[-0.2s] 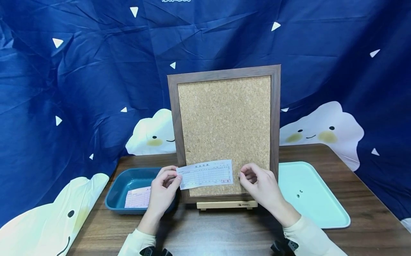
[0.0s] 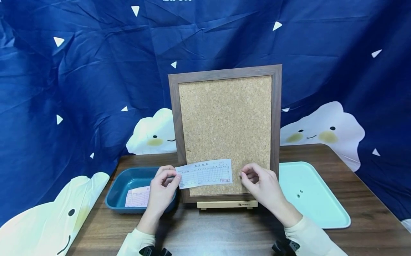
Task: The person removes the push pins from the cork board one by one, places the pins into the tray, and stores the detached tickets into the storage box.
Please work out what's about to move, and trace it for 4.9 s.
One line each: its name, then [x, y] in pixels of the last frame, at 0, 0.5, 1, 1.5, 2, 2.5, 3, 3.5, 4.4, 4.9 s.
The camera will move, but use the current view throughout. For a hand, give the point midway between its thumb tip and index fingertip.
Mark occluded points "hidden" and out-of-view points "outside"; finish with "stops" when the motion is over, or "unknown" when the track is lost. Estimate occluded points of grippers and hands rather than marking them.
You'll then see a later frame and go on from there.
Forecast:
white printed ticket: [205, 174] [202, 173] [200, 173] [199, 175] [196, 175] [191, 175] [187, 175] [185, 175] [178, 177] [171, 178]
small metal push pin: [241, 176] [242, 176] [243, 175] [244, 175] [246, 176] [250, 176] [254, 176] [259, 175] [270, 175] [276, 174]
left hand: [185, 176] [183, 176] [180, 175] [180, 176] [175, 175] [171, 175] [167, 175] [165, 174] [157, 176] [151, 178]
right hand: [248, 174] [250, 173] [250, 173] [250, 173] [252, 174] [256, 174] [261, 173] [265, 173] [276, 172] [283, 171]

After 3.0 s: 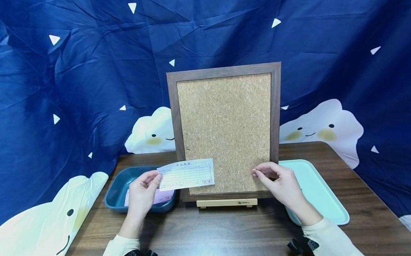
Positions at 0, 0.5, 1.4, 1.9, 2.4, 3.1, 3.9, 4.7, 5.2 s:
white printed ticket: [186, 174] [185, 174] [177, 176] [170, 177] [163, 178] [156, 179] [147, 181] [140, 185] [143, 188]
small metal push pin: [254, 174] [259, 174] [270, 173] [276, 172] [282, 172] [289, 173] [295, 174] [299, 178] [299, 181]
left hand: [166, 174] [164, 174] [156, 175] [150, 177] [143, 178] [136, 179] [127, 181] [120, 184] [124, 185]
right hand: [260, 172] [265, 171] [276, 171] [282, 170] [289, 170] [296, 171] [302, 173] [305, 175] [306, 178]

